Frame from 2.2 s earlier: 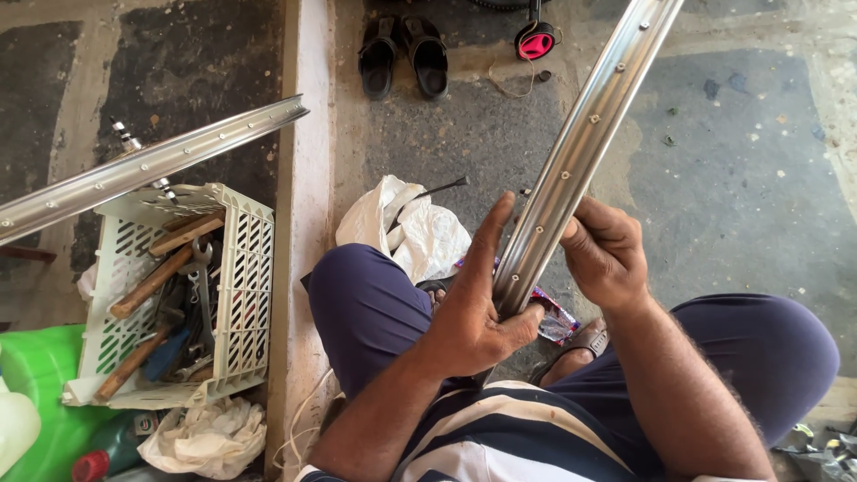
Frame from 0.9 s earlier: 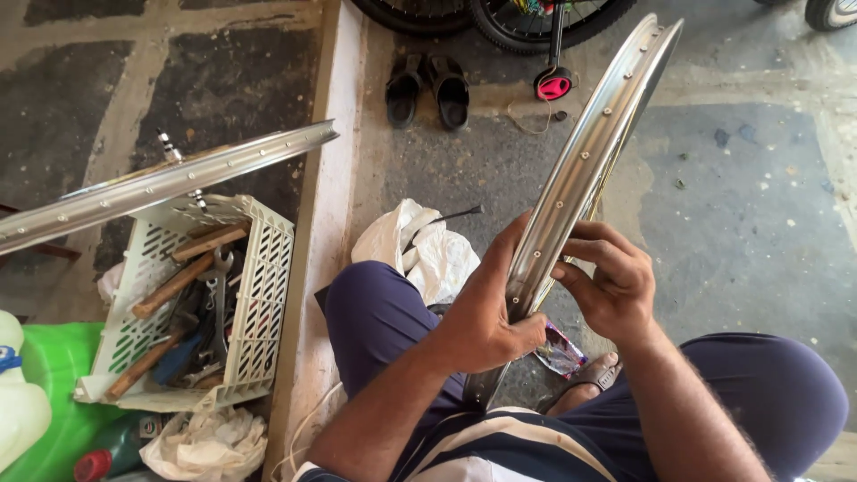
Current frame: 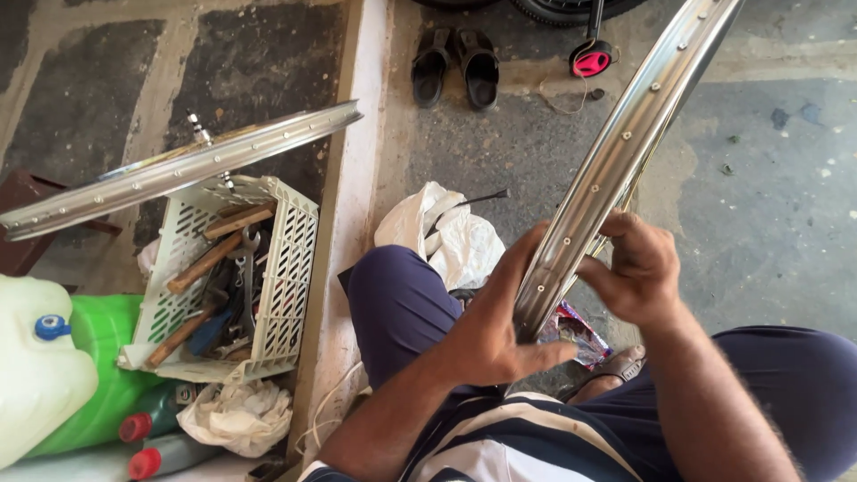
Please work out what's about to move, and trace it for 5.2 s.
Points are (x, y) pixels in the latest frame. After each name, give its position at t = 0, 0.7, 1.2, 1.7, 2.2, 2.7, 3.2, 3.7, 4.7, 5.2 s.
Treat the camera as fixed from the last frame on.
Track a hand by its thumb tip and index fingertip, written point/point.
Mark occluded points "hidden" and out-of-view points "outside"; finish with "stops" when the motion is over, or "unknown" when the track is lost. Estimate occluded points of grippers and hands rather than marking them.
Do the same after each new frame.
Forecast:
silver spoked bicycle wheel without tire: (613, 158) (620, 183) (631, 217) (625, 137) (648, 174) (633, 231) (650, 203) (611, 161) (609, 130) (621, 169)
left hand: (562, 349)/(536, 232) (587, 314)/(555, 205) (603, 322)/(561, 215) (566, 323)/(561, 237) (596, 325)/(595, 229) (615, 332)/(616, 238) (611, 322)/(609, 227) (572, 316)/(549, 205) (569, 281)/(541, 178) (608, 170)/(605, 143)
right hand: (578, 248)/(587, 226) (619, 218)/(619, 216) (612, 224)/(627, 185) (619, 198)/(607, 184) (666, 184)/(649, 172) (667, 205)/(666, 182) (659, 218)/(671, 206) (602, 225)/(593, 207) (610, 220)/(609, 194) (529, 184)/(536, 167)

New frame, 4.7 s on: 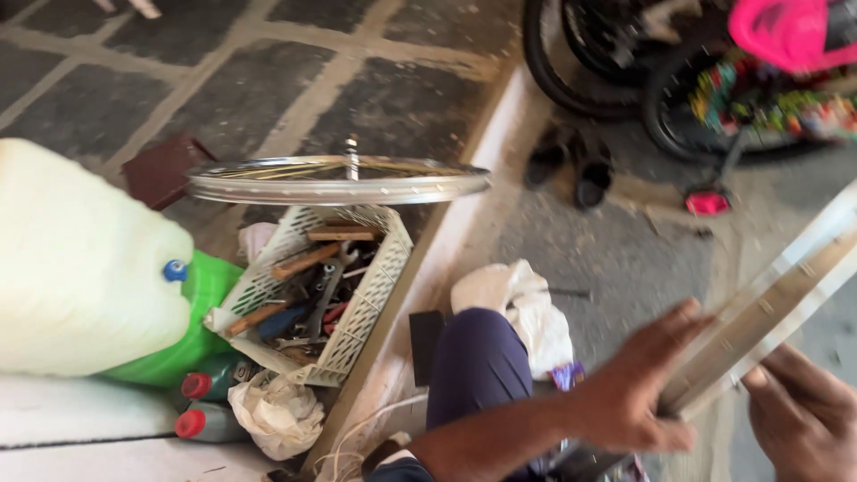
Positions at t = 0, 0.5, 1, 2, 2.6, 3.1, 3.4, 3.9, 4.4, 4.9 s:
silver spoked bicycle wheel without tire: (770, 305) (762, 342) (774, 313) (768, 289) (783, 308) (788, 343) (790, 359) (757, 367) (807, 362) (790, 354)
left hand: (686, 441)/(689, 327) (749, 339)/(743, 307) (653, 412)/(673, 329) (741, 417)/(704, 292) (763, 433)/(736, 301) (740, 435)/(734, 330) (748, 430)/(740, 345) (728, 344)/(743, 347) (742, 344)/(778, 359) (748, 351)/(768, 363)
right hand: (735, 389)/(741, 362) (648, 317)/(662, 302) (702, 325)/(722, 320) (714, 343)/(705, 342) (730, 367)/(741, 356) (746, 339)/(763, 321) (730, 346)/(748, 321) (747, 379)/(760, 338) (814, 400)/(835, 374) (788, 397)/(804, 391)

